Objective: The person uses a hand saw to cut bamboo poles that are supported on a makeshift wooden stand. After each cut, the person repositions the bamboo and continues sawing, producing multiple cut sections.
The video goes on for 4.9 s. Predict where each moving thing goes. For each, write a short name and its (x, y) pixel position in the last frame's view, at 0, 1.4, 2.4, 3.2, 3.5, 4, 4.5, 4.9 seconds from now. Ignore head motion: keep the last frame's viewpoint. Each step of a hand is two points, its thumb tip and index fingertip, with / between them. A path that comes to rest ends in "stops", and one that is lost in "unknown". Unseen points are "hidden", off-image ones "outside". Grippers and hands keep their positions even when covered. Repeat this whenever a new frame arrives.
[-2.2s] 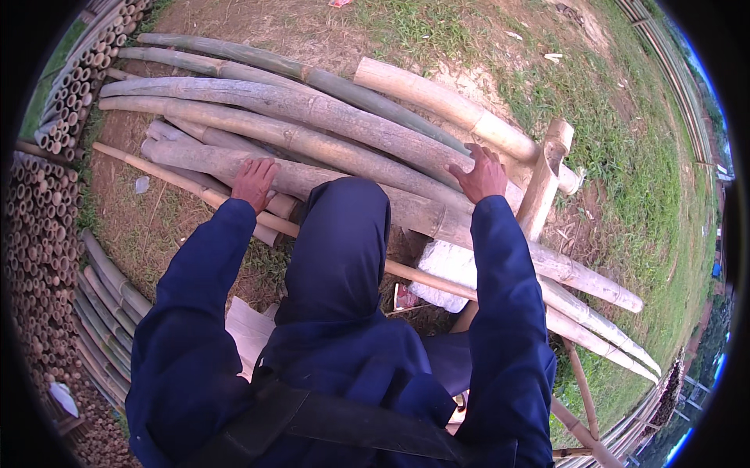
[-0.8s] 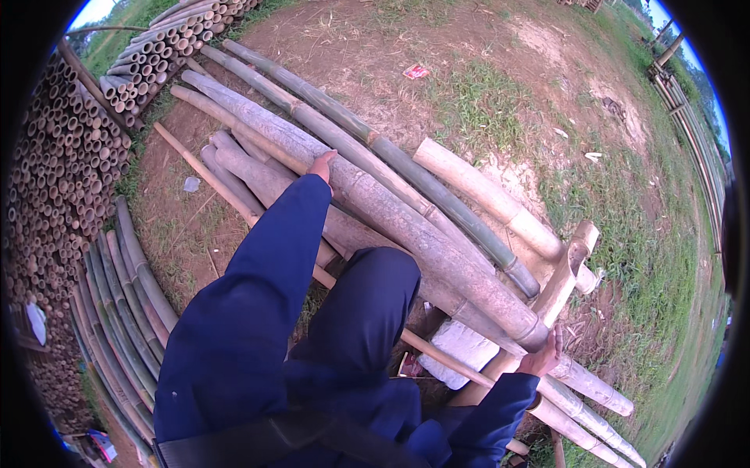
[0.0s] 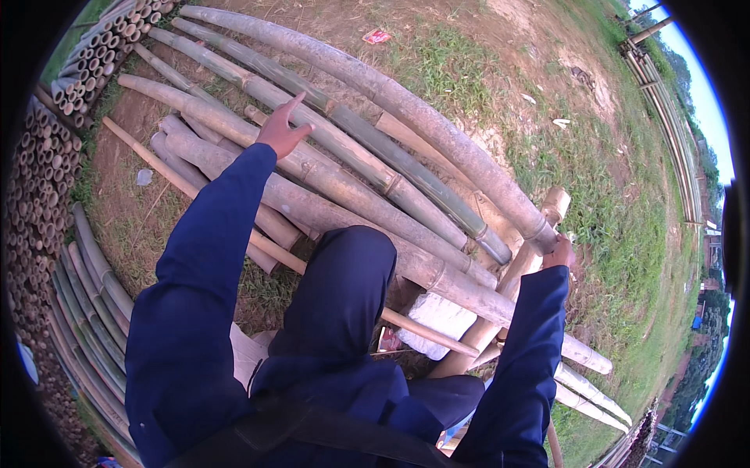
mottled grey-brown bamboo pole: (393, 96) (380, 70) stops
long thick pale bamboo pole: (381, 246) (362, 221) (434, 224) (434, 224) (405, 202) (361, 183) (336, 173) (261, 355)
left hand: (315, 126)/(305, 92) (314, 217)/(329, 192) (397, 267)/(407, 241) (380, 245)/(375, 220) (371, 287)/(372, 238) (386, 280)/(388, 238) (368, 271)/(363, 233) (274, 228)/(244, 226)
right hand: (559, 237)/(561, 230) (479, 313)/(494, 285) (420, 264)/(434, 256) (488, 302)/(516, 282) (496, 296)/(522, 261) (486, 289)/(499, 260) (411, 224)/(430, 191) (415, 304)/(424, 289)

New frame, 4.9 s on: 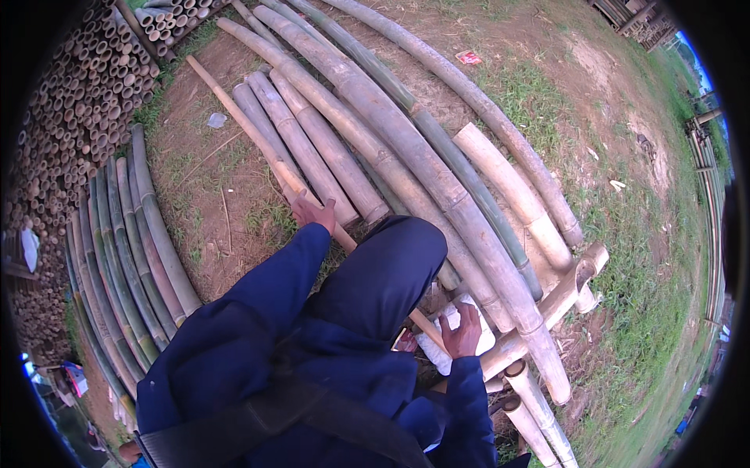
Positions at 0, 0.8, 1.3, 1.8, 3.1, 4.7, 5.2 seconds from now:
long thin split bamboo slat: (334, 228) (353, 167) (431, 147) (425, 151) (451, 165) (470, 198) (459, 177)
left hand: (336, 201)/(307, 190) (384, 158)/(371, 159) (450, 154)/(440, 151) (420, 127)/(422, 129) (435, 136)/(432, 140) (511, 296)/(521, 276) (518, 293)/(520, 266)
right hand: (445, 312)/(458, 300) (486, 301)/(501, 297) (534, 331)/(549, 328) (520, 311)/(540, 311) (528, 303)/(545, 298) (435, 446)/(444, 449) (480, 443)/(492, 448)

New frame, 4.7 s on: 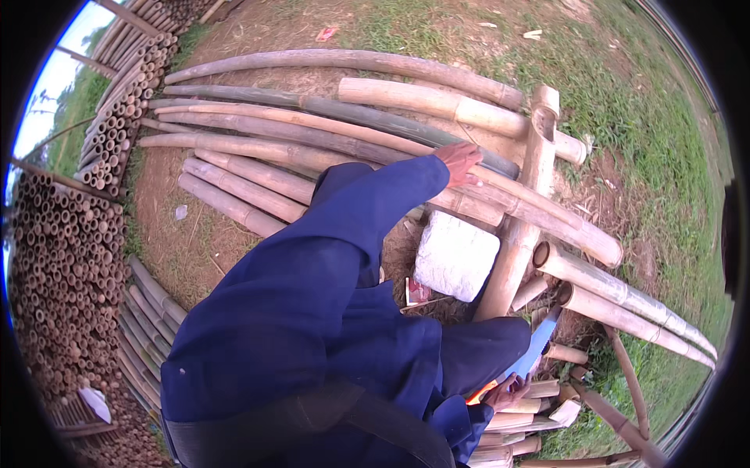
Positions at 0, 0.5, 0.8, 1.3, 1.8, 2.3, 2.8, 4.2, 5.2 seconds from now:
long thin split bamboo slat: (369, 135) (345, 127) (343, 132) (336, 134) (339, 131) (344, 138) (341, 136) (352, 118) (367, 137)
left hand: (471, 183)/(468, 160) (470, 174)/(454, 151) (479, 184)/(465, 159) (471, 188)/(456, 162) (480, 182)/(463, 157) (479, 190)/(463, 166) (476, 190)/(460, 166) (483, 163)/(473, 137) (466, 176)/(465, 148)
right hand: (516, 374)/(529, 373) (558, 345)/(575, 343) (574, 304)/(594, 299) (532, 211)/(542, 192) (540, 202)/(548, 184) (540, 209)/(548, 191) (536, 209)/(545, 191) (552, 182)/(554, 163) (524, 198)/(533, 185)

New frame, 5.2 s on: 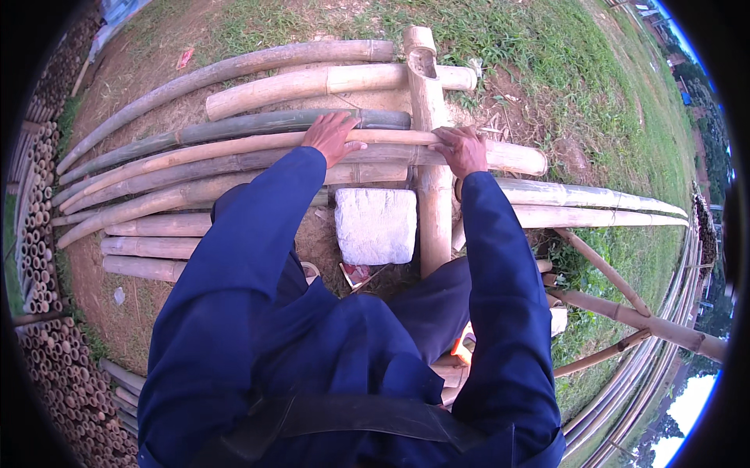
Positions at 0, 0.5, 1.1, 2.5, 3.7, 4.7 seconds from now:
long thin split bamboo slat: (252, 144) (266, 143) (269, 141) (282, 143) (279, 146) (259, 121)
hand saw with orange handle: (464, 343) (464, 343) (486, 300) (521, 189) (503, 211) (510, 160)
left hand: (363, 147)/(354, 118) (385, 168)/(384, 121) (370, 161)/(371, 121) (371, 161)/(371, 129) (367, 163)/(370, 127) (370, 167)/(370, 130)
right hand: (431, 148)/(436, 131) (427, 157)/(433, 132) (454, 330)/(468, 326) (501, 230)/(504, 226) (495, 269)/(497, 258) (502, 202)/(500, 212)

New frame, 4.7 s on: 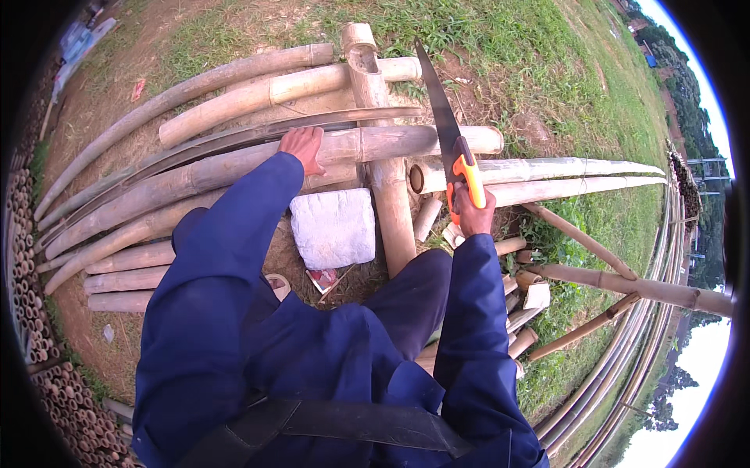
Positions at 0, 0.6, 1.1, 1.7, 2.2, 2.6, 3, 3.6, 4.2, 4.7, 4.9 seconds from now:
long thick pale bamboo pole: (240, 165) (194, 174) (180, 166) (180, 166) (180, 166) (180, 166) (180, 166) (190, 176) (198, 173) (205, 183) (208, 180)
long thin split bamboo slat: (220, 137) (220, 137) (201, 142) (186, 131) (185, 143) (203, 137) (171, 149) (161, 173) stops
hand saw with orange handle: (451, 138) (416, 139) (354, 162) (351, 170) (353, 165) (357, 165) (355, 159) (355, 176) (365, 258) (367, 243) (363, 172)
left hand: (325, 167)/(321, 131) (279, 170)/(278, 137) (244, 165)/(236, 134) (217, 124)/(214, 117) (265, 133)/(258, 119) (259, 121)/(257, 117) (234, 134)/(229, 126) (254, 182)/(246, 147) (252, 180)/(244, 147) stops
right hand: (461, 184)/(460, 194) (421, 194)/(422, 200) (352, 216)/(354, 213) (345, 218)/(350, 218) (349, 212)/(352, 210) (353, 216)/(357, 212) (351, 216)/(354, 210) (349, 235)/(354, 233) (359, 318)/(364, 302) (361, 287)/(365, 271) (355, 222)/(358, 224)

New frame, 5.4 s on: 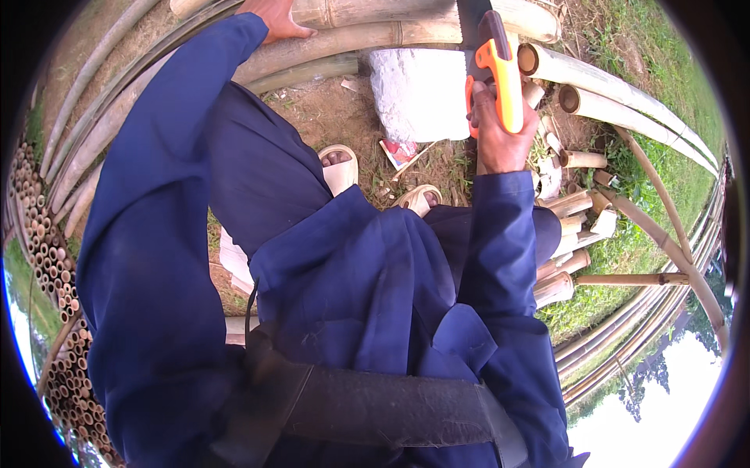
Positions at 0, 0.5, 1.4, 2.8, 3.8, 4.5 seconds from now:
hand saw with orange handle: (490, 35) (496, 51) (493, 92) (478, 27) (474, 65) (478, 20)
left hand: (303, 34)/outside (302, 35)/outside (294, 33)/outside (306, 31)/outside (304, 38)/outside (314, 7)/outside
right hand: (476, 94)/(477, 98) (469, 72)/(473, 79) (475, 147)/(477, 139) (470, 101)/(471, 113) (469, 154)/(471, 149) (474, 83)/(473, 94)

